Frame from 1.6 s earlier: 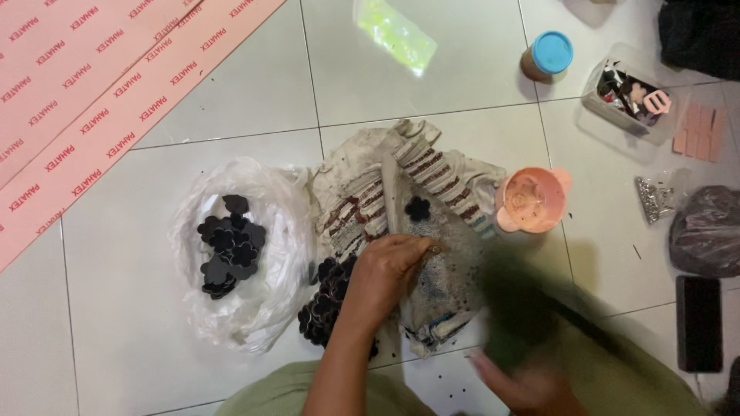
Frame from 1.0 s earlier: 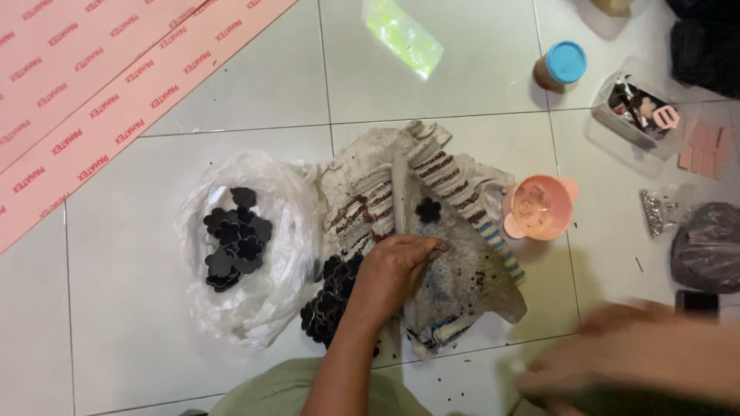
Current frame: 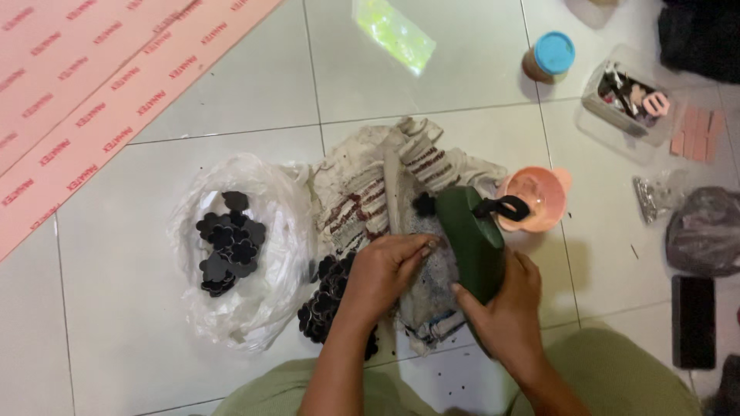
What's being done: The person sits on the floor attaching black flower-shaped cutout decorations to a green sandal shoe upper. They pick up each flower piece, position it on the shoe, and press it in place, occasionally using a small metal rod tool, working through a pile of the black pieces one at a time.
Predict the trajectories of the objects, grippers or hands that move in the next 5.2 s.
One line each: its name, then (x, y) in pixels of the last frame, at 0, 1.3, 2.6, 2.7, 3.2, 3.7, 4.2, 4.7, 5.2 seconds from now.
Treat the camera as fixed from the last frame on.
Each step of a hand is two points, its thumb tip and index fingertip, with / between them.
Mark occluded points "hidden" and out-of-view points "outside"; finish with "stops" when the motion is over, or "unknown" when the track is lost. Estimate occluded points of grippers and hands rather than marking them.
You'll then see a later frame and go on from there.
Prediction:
green plastic shoe last: (472, 243) (479, 255) (476, 278) (473, 262) (469, 261) (468, 257) (643, 274) (493, 288) (486, 279)
metal punch rod: (430, 245) (334, 218) (386, 224) (390, 226) (392, 231) (420, 244) (438, 243) stops
left hand: (424, 255)/(432, 240) (355, 220)/(353, 209) (397, 232)/(399, 223) (401, 235)/(405, 229) (402, 237)/(406, 230) (419, 249)/(427, 233) (424, 252)/(438, 236) (425, 251)/(435, 234) (425, 251)/(432, 238)
right hand: (457, 290)/(504, 244) (408, 279)/(407, 255) (452, 219)/(453, 192) (485, 239)/(508, 203) (486, 285)/(514, 246) (454, 305)/(508, 252) (540, 312)/(616, 258) (487, 367)/(520, 286) (486, 351)/(517, 280)

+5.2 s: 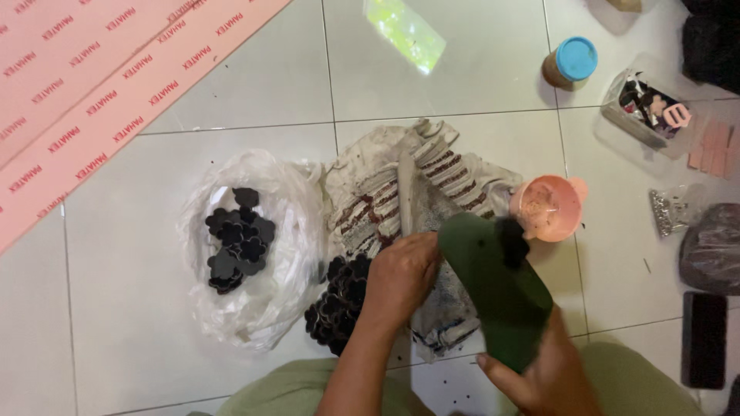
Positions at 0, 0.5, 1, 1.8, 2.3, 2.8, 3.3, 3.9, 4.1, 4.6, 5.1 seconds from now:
green plastic shoe last: (497, 287) (534, 300) (476, 240) (484, 250) stops
metal punch rod: (448, 244) (448, 242) (436, 246) (406, 253) (268, 255) (120, 324) (198, 251) (351, 234) (360, 236) (361, 238) (371, 248)
black flower cutout: hidden hidden hidden hidden hidden (280, 224) (304, 235) (394, 256) (398, 256) (393, 266) (399, 264)
left hand: (434, 254)/(441, 242) (440, 253)/(445, 240) (432, 251)/(441, 237) (429, 253)/(419, 248) (279, 248)/(273, 231) (103, 334)/(104, 313) (197, 251)/(201, 232) (373, 240)/(370, 241) (379, 246)/(376, 248) (382, 246)/(376, 246) (383, 255)/(377, 249)
right hand: (492, 359)/(527, 289) (488, 337)/(552, 269) (461, 290)/(507, 241) (457, 265)/(473, 243) (419, 262)/(419, 239) (285, 232)/(279, 212) (319, 234)/(325, 225) (408, 258)/(407, 247) (413, 263)/(412, 255) (403, 272)/(400, 258) (408, 270)/(406, 254)

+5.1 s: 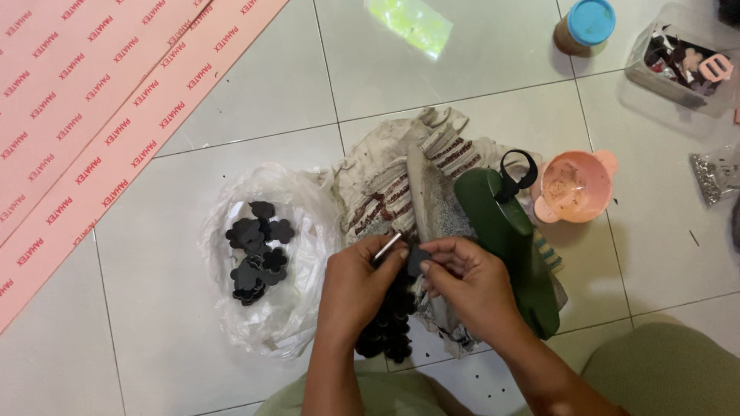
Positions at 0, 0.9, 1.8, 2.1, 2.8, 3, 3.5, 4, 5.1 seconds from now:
green plastic shoe last: (505, 240) (492, 232) (493, 228) (493, 227) (516, 275) (523, 290) hidden hidden (495, 236)
metal punch rod: (387, 246) (408, 230) (405, 231) (442, 247) (465, 244) (466, 244) (467, 244) (476, 243) (445, 242)
black flower cutout: (417, 260) (443, 249) (443, 249) hidden hidden hidden hidden hidden (468, 248)
left hand: (400, 252)/(395, 247) (418, 241)/(421, 224) (418, 237)/(421, 234) (441, 254)/(447, 241) (453, 258)/(467, 238) (457, 258)/(469, 235) (461, 255)/(470, 235) (465, 257)/(474, 239) (456, 253)/(465, 240)
right hand: (428, 265)/(425, 248) (479, 282)/(526, 226) (475, 285)/(524, 233) (463, 292)/(527, 229) (594, 347)/(691, 282) (515, 354)/(549, 282) (582, 326)/(686, 262) (665, 301)/outside (479, 273)/(496, 249)

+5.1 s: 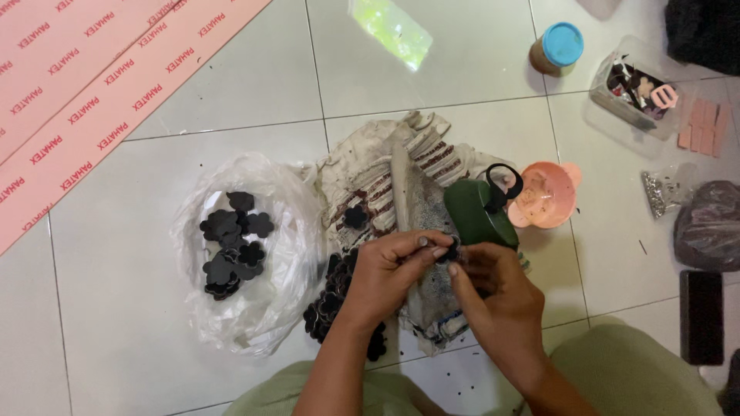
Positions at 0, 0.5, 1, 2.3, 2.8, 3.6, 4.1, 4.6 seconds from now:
green plastic shoe last: (479, 220) (479, 220) (479, 220) (484, 245) (483, 235) (492, 276) (543, 281) (599, 286)
metal punch rod: (424, 243) (363, 225) (266, 215) (390, 220) (427, 232) (437, 229) stops
black flower cutout: (446, 248) (425, 253) hidden hidden hidden hidden hidden hidden
black flower cutout: (355, 216) (354, 215) (354, 213) (418, 231) stops
left hand: (434, 253)/(444, 242) (387, 219)/(381, 211) (271, 208)/(258, 193) (401, 229)/(406, 216) (420, 244)/(433, 220) (423, 249)/(434, 230) (434, 241)/(442, 221) (432, 242)/(440, 222)
right hand: (454, 274)/(472, 251) (439, 261)/(450, 245) (359, 222)/(355, 205) (499, 252)/(510, 226) (465, 281)/(511, 233) (468, 347)/(508, 270) (590, 338)/(718, 284) (531, 323)/(611, 258)

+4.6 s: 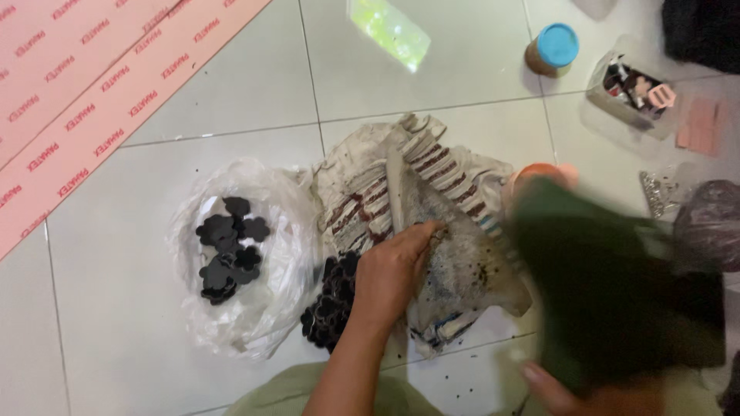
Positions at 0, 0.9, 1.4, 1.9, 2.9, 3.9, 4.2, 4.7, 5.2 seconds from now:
green plastic shoe last: (595, 289) (470, 263) (469, 233) (469, 235) (469, 235) (469, 235) (465, 232) (466, 232) (471, 236)
metal punch rod: (437, 232) (407, 226) (391, 222) (409, 241) hidden (383, 217) (385, 226) (390, 230) (426, 237)
black flower cutout: (416, 234) (416, 234) (416, 234) (440, 241) hidden hidden hidden hidden hidden
black flower cutout: (256, 228) (256, 228) (256, 228) (256, 228) (272, 229) (424, 239) (424, 239) (424, 239) hidden
left hand: (429, 245)/(437, 225) (420, 252)/(421, 242) (402, 231)/(408, 235) (422, 248)/(429, 239) (447, 251)/(439, 234) (403, 228)/(401, 210) (401, 236)/(404, 234) (404, 239)/(404, 236) (422, 248)/(429, 229)
right hand: (529, 326)/(609, 260) (468, 342)/(501, 266) (452, 289)/(513, 234) (447, 259)/(467, 233) (278, 235)/(275, 218) (457, 285)/(485, 258) (449, 276)/(507, 227) (446, 279)/(506, 231) (459, 301)/(506, 238)

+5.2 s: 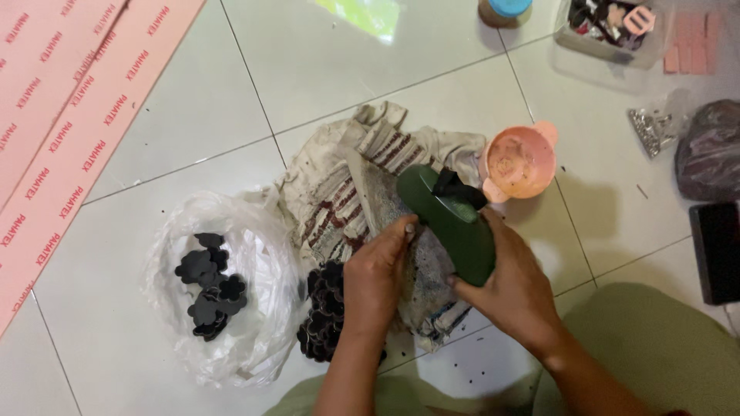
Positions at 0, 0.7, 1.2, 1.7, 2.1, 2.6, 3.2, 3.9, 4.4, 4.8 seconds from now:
green plastic shoe last: (449, 224) (477, 252) (482, 251) (653, 363) (508, 232) (474, 224) (443, 239) stops
metal punch rod: (409, 229) (417, 224) (422, 221) (424, 219) (423, 223) (423, 228) (397, 235) (327, 283) (376, 266) (356, 259)
left hand: (408, 241)/(411, 221) (410, 243)/(416, 224) (414, 237)/(418, 218) (414, 239)/(419, 219) (415, 238)/(421, 219) (416, 238)/(419, 221) (411, 239)/(415, 226) (344, 244)/(333, 233) (386, 241)/(371, 235) (365, 234)/(345, 226)
right hand: (458, 283)/(494, 211) (511, 320)/(539, 242) (496, 320)/(533, 238) (538, 311)/(627, 211) (523, 324)/(556, 235) (475, 292)/(508, 227) (444, 254)/(462, 222) (397, 257)/(393, 220) (246, 235)/(239, 211) (232, 225)/(238, 215)

